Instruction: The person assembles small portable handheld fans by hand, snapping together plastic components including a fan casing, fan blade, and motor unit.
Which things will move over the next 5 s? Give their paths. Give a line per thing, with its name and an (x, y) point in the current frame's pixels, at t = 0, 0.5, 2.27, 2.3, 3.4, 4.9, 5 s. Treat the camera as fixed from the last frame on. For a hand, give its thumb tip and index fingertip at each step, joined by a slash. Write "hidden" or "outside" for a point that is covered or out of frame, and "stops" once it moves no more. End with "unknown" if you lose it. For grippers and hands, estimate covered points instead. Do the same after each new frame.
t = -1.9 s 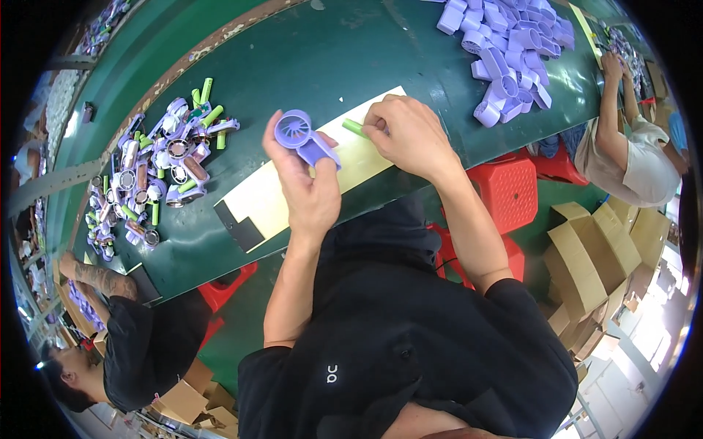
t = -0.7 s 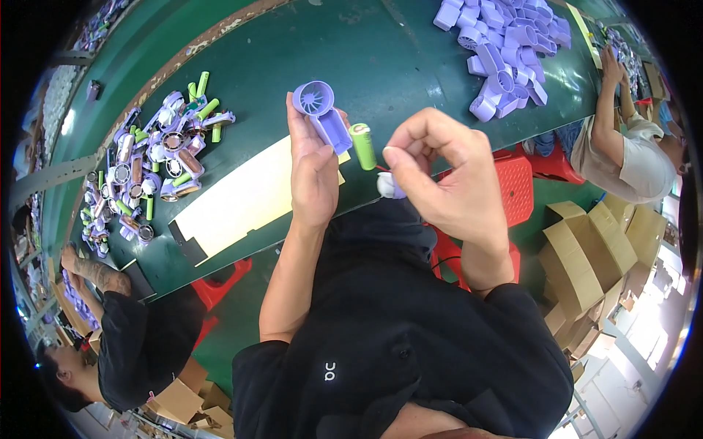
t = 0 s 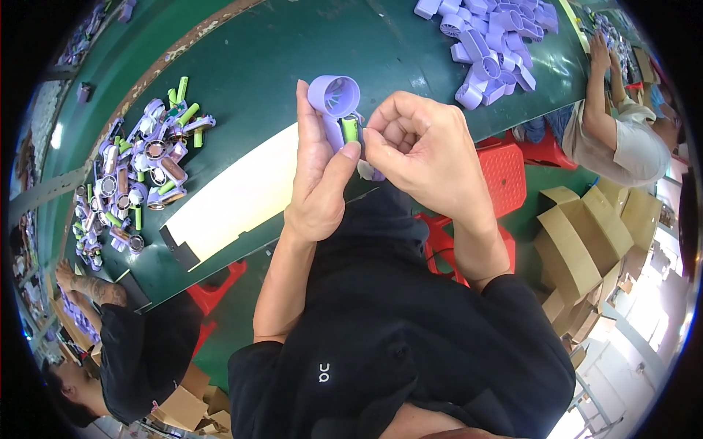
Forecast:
purple fan casing: (337, 110) (336, 111) (228, 241) (221, 239) (221, 234) (282, 167) (282, 165)
fan motor unit with green battery: (368, 165) (354, 144) (255, 269) (252, 271) (254, 258) hidden hidden
yellow backing sheet: (247, 195) (247, 195) (277, 173) (271, 175) (284, 183) stops
left hand: (354, 149)/(306, 85) (350, 141)/(297, 86) (239, 253)/(203, 219) (232, 255)/(195, 223) (232, 247)/(192, 221) (294, 204)/(258, 151) (294, 196)/(252, 150)
right hand: (370, 135)/(379, 136) (366, 135)/(374, 135) (332, 134)/(303, 119) (319, 137)/(289, 120) (265, 213)/(263, 202) (302, 186)/(303, 188) (301, 186)/(306, 186)

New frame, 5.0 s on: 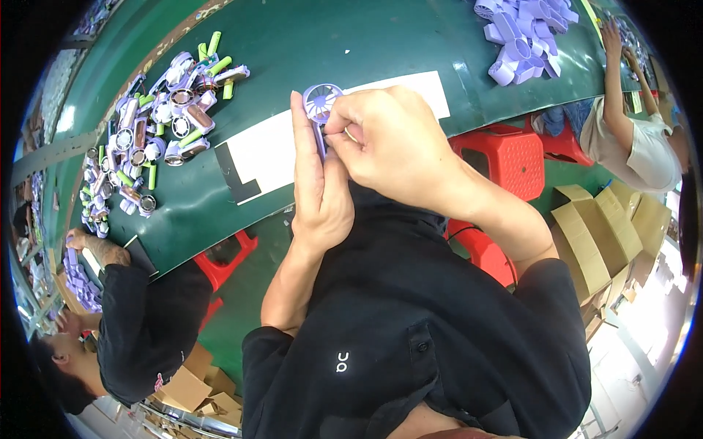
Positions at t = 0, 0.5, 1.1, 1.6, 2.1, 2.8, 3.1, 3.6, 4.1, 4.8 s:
purple fan casing: (322, 114) (317, 104) (327, 107) (336, 111) (320, 98) (314, 99) (343, 111) (343, 114) (347, 114) (381, 133)
fan motor unit with green battery: hidden hidden (364, 160) (365, 161) (360, 163) (378, 145) (388, 116) (385, 115) (383, 115) (406, 142)
black foam pad: hidden hidden (331, 123) (328, 121) (324, 118) (319, 118) (348, 132) hidden hidden hidden
left hand: (332, 148)/(292, 97) (338, 129)/(290, 85) (336, 135)/(293, 85) (338, 139)/(309, 87) (329, 149)/(294, 65) (332, 140)/(280, 81) (349, 157)/(313, 89) (355, 149)/(319, 85) (355, 145)/(322, 81) (386, 152)/(370, 82)
right hand: (343, 134)/(347, 135) (335, 128)/(333, 114) (340, 129)/(335, 81) (339, 126)/(334, 95) (390, 109)/(359, 110) (400, 148)/(388, 114) (402, 132)/(396, 69) (405, 118)/(392, 73) (399, 115)/(380, 70) (384, 77)/(366, 70)

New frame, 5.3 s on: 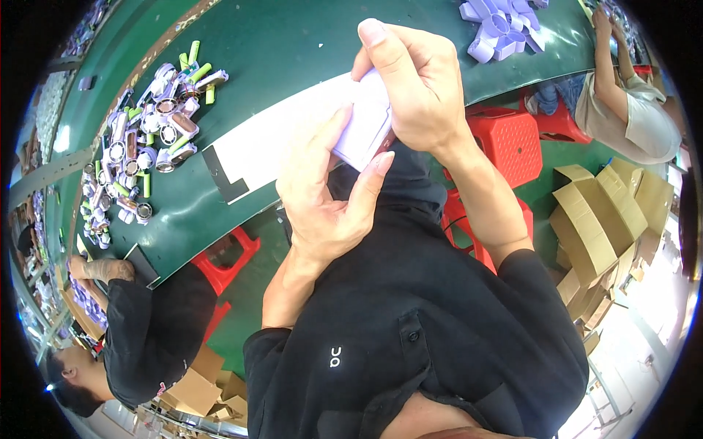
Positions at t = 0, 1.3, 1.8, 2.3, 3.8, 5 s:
purple fan casing: (360, 123) (115, 186) (118, 133) outside hidden hidden
fan motor unit with green battery: (379, 132) (100, 192) (108, 129) outside hidden hidden
purple fan casing: hidden hidden hidden hidden (270, 70) (325, 56)
fan motor unit with green battery: (177, 119) (177, 119) (184, 106) (365, 79) (369, 46) (361, 106)
left hand: (379, 156)/(342, 102) (122, 207)/(123, 181) (124, 143)/(126, 126) outside (269, 92)/(267, 53) (313, 68)/(304, 34)
right hand: (362, 32)/(360, 72) (220, 129)/(217, 111) (184, 121)/(171, 96) (364, 86)/(367, 57) (372, 46)/(379, 48) (349, 70)/(352, 70)

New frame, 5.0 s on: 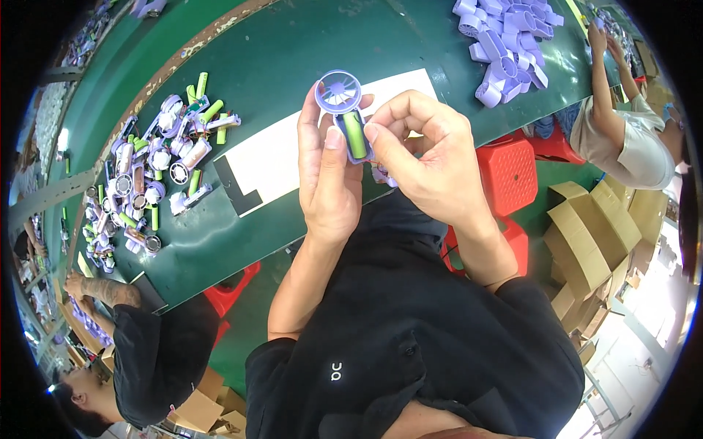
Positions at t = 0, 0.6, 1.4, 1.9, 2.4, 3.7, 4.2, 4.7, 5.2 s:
purple fan casing: (344, 112) (350, 114) (343, 113) (334, 119) (325, 233) (276, 213) (301, 188) (300, 182) (301, 177)
fan motor unit with green battery: (379, 168) (372, 165) (365, 152) (366, 154) (340, 259) (301, 246) (332, 231) hidden hidden
black foam pad: hidden hidden hidden hidden hidden (291, 241) (311, 219) hidden hidden
left hand: (334, 128)/(322, 83) (362, 145)/(321, 91) (350, 138)/(318, 89) (346, 138)/(314, 95) (324, 249)/(311, 205) (285, 229)/(250, 191) (310, 224)/(273, 175) (314, 210)/(280, 171) (330, 200)/(278, 163)
right hand: (369, 132)/(372, 132) (374, 135)/(377, 135) (372, 147)/(385, 133) (377, 173)/(370, 142) (285, 177)/(279, 169) (303, 236)/(300, 226) (326, 208)/(328, 196) (321, 194)/(324, 189) (322, 194)/(325, 189)

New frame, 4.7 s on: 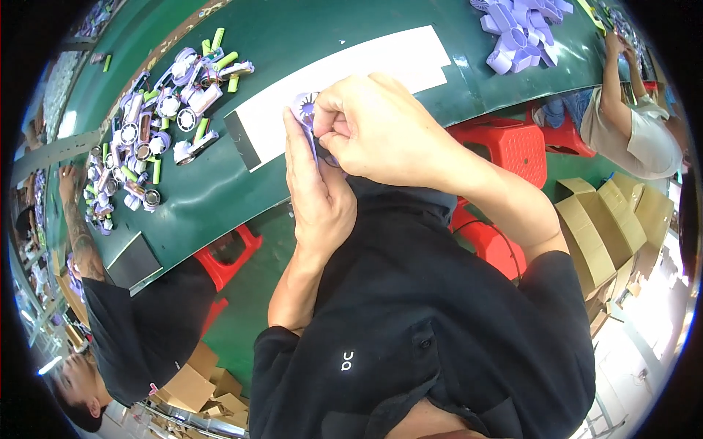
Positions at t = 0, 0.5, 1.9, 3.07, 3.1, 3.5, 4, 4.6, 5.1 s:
purple fan casing: (310, 123) (312, 116) (340, 96) (321, 98) (319, 97) (332, 110) (336, 120) (337, 115) (350, 117)
fan motor unit with green battery: hidden hidden (367, 147) (361, 152) (359, 152) (388, 124) (371, 117) (372, 110) (376, 114)
black foam pad: hidden hidden (342, 109) (323, 112) (322, 111) hidden hidden hidden hidden
left hand: (323, 155)/(291, 110) (340, 141)/(290, 101) (341, 129)/(313, 81) (302, 126)/(310, 72) (301, 125)/(309, 73) (328, 132)/(308, 90) (343, 137)/(323, 92) (353, 140)/(318, 89) (363, 141)/(331, 88)
right hand: (332, 130)/(334, 127) (333, 130)/(335, 127) (338, 119)/(332, 70) (366, 131)/(342, 126) (364, 136)/(338, 139) (385, 127)/(400, 80) (377, 118)/(375, 79) (377, 111)/(382, 78) (376, 114)/(377, 71)

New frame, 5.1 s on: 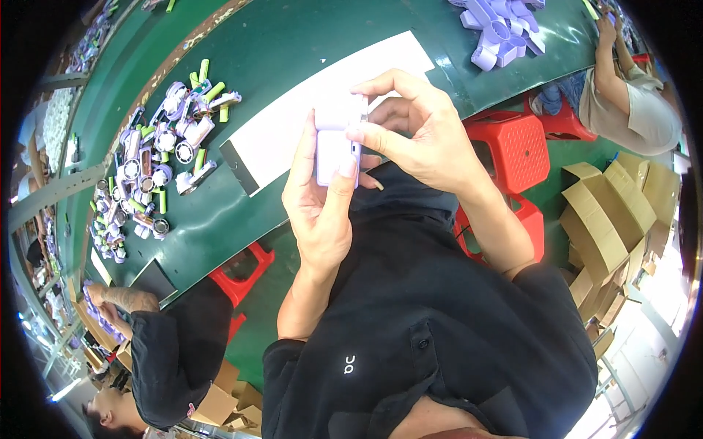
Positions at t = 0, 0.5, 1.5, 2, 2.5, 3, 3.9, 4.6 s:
purple fan casing: (333, 139) (369, 144) (284, 130) (113, 106) (138, 44) hidden hidden hidden
fan motor unit with green battery: (358, 134) (386, 153) (257, 124) (99, 103) (146, 37) hidden hidden hidden
fan motor unit with green battery: hidden hidden hidden hidden hidden hidden (376, 50) (397, 111)
left hand: (347, 162)/(312, 112) (383, 174)/(344, 132) (265, 160)/(294, 116) (109, 122)/(124, 102) (148, 42)/(140, 53) (130, 46)/(111, 56) (183, 98)/(166, 78) (469, 16)/(499, 16)
right hand: (358, 133)/(354, 90) (377, 66)/(359, 105) (383, 85)/(367, 90) (271, 168)/(261, 153) (270, 170)/(263, 162) (235, 104)/(230, 95) (368, 59)/(380, 29) (402, 121)/(400, 91)

